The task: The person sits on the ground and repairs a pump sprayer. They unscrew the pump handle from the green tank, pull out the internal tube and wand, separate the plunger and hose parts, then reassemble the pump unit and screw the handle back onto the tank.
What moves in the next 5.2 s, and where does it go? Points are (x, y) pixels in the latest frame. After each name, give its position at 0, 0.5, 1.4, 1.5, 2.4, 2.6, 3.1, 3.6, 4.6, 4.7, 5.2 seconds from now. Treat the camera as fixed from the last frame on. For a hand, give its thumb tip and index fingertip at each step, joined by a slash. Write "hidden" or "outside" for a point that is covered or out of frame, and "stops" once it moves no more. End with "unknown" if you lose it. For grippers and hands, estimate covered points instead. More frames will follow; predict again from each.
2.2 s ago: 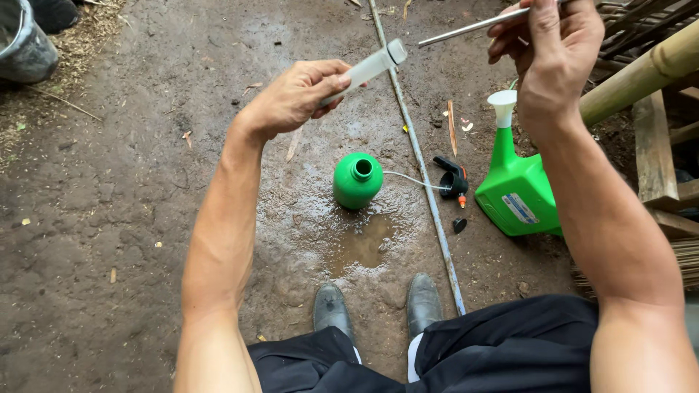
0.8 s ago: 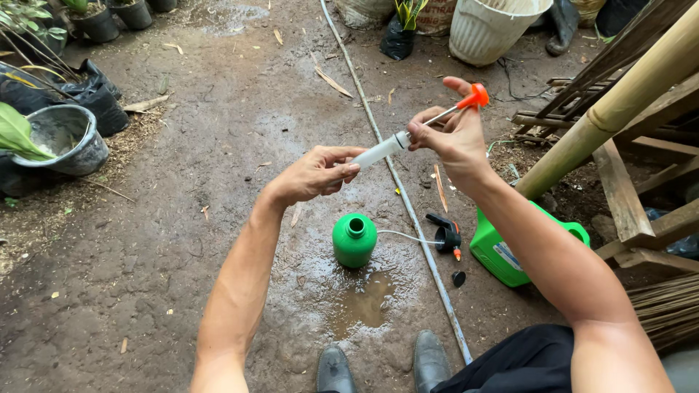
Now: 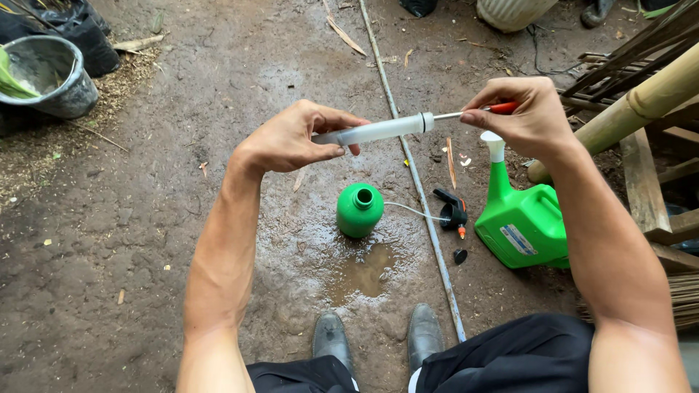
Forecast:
translucent white pump cylinder: (369, 132) (364, 131) (365, 140) (366, 139) (350, 104) (337, 103) (331, 114) (305, 95) stops
metal pump rod with orange handle: (464, 114) (457, 117) (455, 123) (456, 123) (434, 113) (425, 122) (410, 133) (378, 133) (380, 136) (380, 137) (390, 139)
left hand: (340, 152)/(368, 124) (340, 151)/(364, 126) (340, 158)/(362, 137) (339, 157)/(361, 136) (314, 85)/(317, 85) (287, 57)/(288, 60) (269, 74)/(284, 72) (225, 44)/(263, 70) (222, 41)/(271, 65) (214, 43)/(269, 66) (205, 40)/(264, 65)
right hand: (464, 120)/(467, 114) (456, 121)/(460, 117) (452, 127)/(457, 123) (450, 127)/(456, 124) (429, 116)/(434, 117) (421, 123)/(421, 123) (403, 138)/(405, 139) (371, 137)/(373, 133) (373, 142)/(383, 145) (374, 142)/(388, 147) (386, 147)/(398, 150)

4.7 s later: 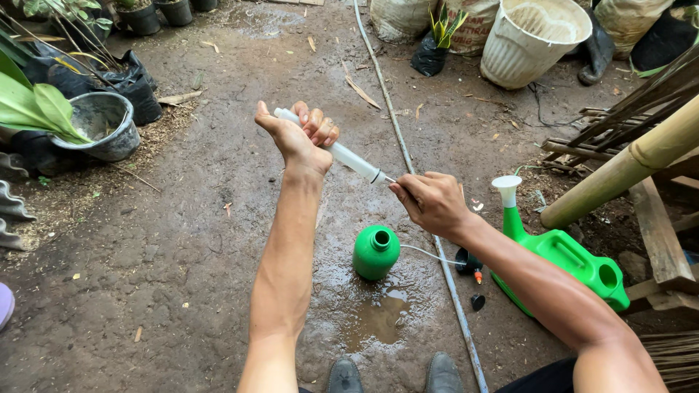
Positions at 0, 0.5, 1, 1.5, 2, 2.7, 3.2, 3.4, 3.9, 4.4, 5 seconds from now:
translucent white pump cylinder: (331, 146) (330, 146) (313, 142) (314, 143) (280, 126) (324, 144) (330, 152) (330, 151) (332, 149) (339, 144) (332, 146)
metal pump rod with orange handle: (398, 183) (407, 185) (415, 194) (438, 192) (452, 187) (450, 165) (393, 178) (394, 177) (394, 179) (403, 168) (393, 175)
small black piston head: hidden hidden (345, 165) (364, 174) (348, 139) (394, 176) hidden hidden hidden hidden hidden
left hand: (255, 104)/(300, 122) (248, 102)/(297, 122) (231, 96)/(278, 118) (236, 100)/(280, 118) (172, 106)/(227, 120) (235, 87)/(274, 120) (252, 93)/(287, 124) (253, 95)/(286, 125) (254, 93)/(288, 123) (246, 88)/(286, 118) (247, 85)/(286, 116)
right hand: (392, 188)/(405, 193) (403, 192)/(414, 196) (413, 200)/(425, 205) (437, 197)/(451, 200) (458, 192)/(467, 198) (438, 190)/(435, 186) (397, 189)/(400, 179) (397, 188)/(400, 180) (398, 187)/(403, 185) (401, 179)/(412, 188) (396, 189)/(399, 187)

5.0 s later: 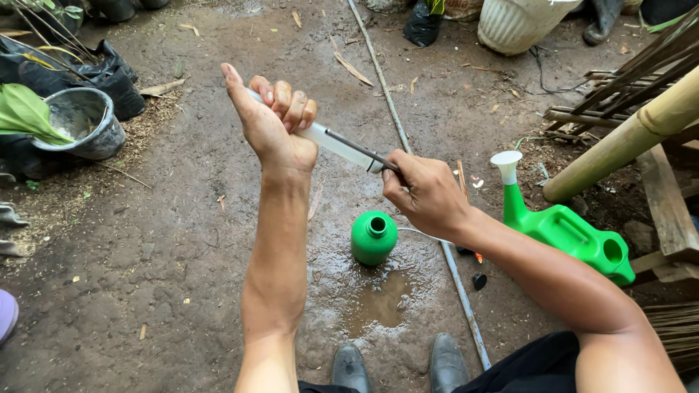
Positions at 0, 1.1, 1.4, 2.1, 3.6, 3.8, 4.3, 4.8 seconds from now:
translucent white pump cylinder: (316, 132) (371, 150) (320, 148) (316, 149) (393, 153) (386, 179) (391, 241) (435, 304)
metal pump rod with orange handle: (382, 160) (422, 139) (424, 143) (424, 149) (575, 241) (529, 231) (514, 319) (500, 320)
small black piston head: hidden (409, 149) (353, 101) (355, 107) (418, 124) (407, 146) (421, 226) hidden
left hand: (216, 71)/(263, 103) (405, 148)/(411, 143) (341, 102)/(351, 89) (344, 104)/(349, 96) (423, 105)/(417, 118) (408, 134)/(411, 142) (424, 220)/(425, 227) (467, 292)/(459, 287)
right hand: (386, 175)/(389, 172) (415, 163)/(406, 163) (429, 157)/(417, 147) (429, 163)/(418, 144) (580, 260)/(583, 247) (543, 248)/(539, 241) (517, 324)/(510, 310) (504, 326)/(498, 313)

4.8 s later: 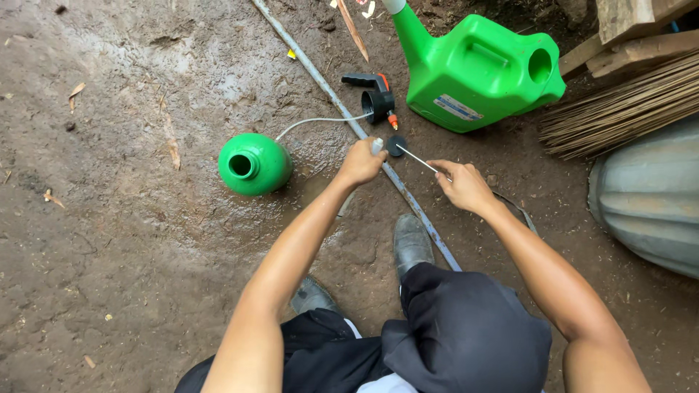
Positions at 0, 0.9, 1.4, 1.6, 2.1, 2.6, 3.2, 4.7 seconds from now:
translucent white pump cylinder: (363, 177) (388, 158) (375, 144) (388, 139) (394, 139) (402, 136) (525, 47) outside
metal pump rod with orange handle: (430, 167) (436, 165) (450, 142) (463, 146) (480, 152) (491, 148) (643, 129) outside
round black pump cap: (396, 145) (409, 125) (464, 158) (475, 171) (493, 186) (508, 179) outside outside
small black piston head: hidden hidden (385, 97) (394, 89) (403, 86) (421, 86) outside outside
left hand: (391, 150)/(382, 146) (403, 147)/(407, 106) (378, 79)/(380, 84) (387, 60)/(384, 67) (394, 57)/(375, 75) (418, 61)/(398, 82) outside outside
right hand: (435, 174)/(427, 159) (441, 178)/(438, 157) (475, 171)/(475, 129) (485, 176)/(488, 130) (504, 183)/(515, 134) (510, 180)/(524, 131) (633, 171)/(696, 121) outside

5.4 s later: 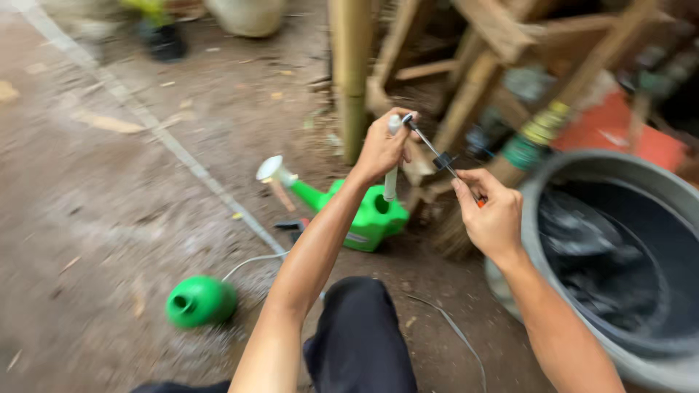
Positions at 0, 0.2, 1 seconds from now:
translucent white pump cylinder: (392, 162) (296, 162) (56, 317)
metal pump rod with orange handle: (448, 166) (344, 145) (158, 273)
round black pump cap: (443, 162) (343, 143) (159, 274)
small black piston head: (410, 121) (290, 103) (60, 285)
left hand: (410, 123)/(416, 120) (284, 106)/(295, 100) (41, 278)/(37, 269)
right hand: (458, 178)/(463, 173) (356, 161)/(357, 152) (184, 275)/(177, 268)

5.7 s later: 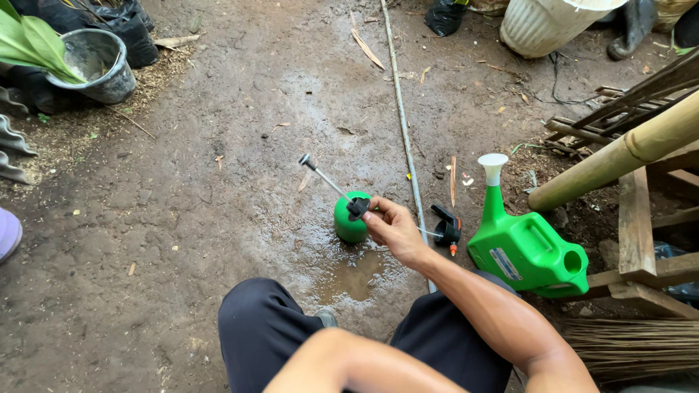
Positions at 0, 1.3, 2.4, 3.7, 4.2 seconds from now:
translucent white pump cylinder: hidden (348, 191) (347, 210) (349, 203) (343, 216)
metal pump rod with orange handle: (352, 202) (381, 214) (343, 241) (346, 237) (340, 254)
round black pump cap: (357, 207) (382, 218) (326, 263) (336, 255) (328, 275)
small black piston head: (307, 162) (356, 157) (383, 184) (381, 173) (377, 189)
left hand: outside (372, 170)/(381, 154) (376, 196)/(380, 192) (375, 183)/(378, 172) (370, 199)/(373, 189)
right hand: (367, 214)/(364, 216) (386, 228)/(383, 225) (394, 186)/(386, 171) (393, 178)/(389, 166) (389, 192)/(387, 181)

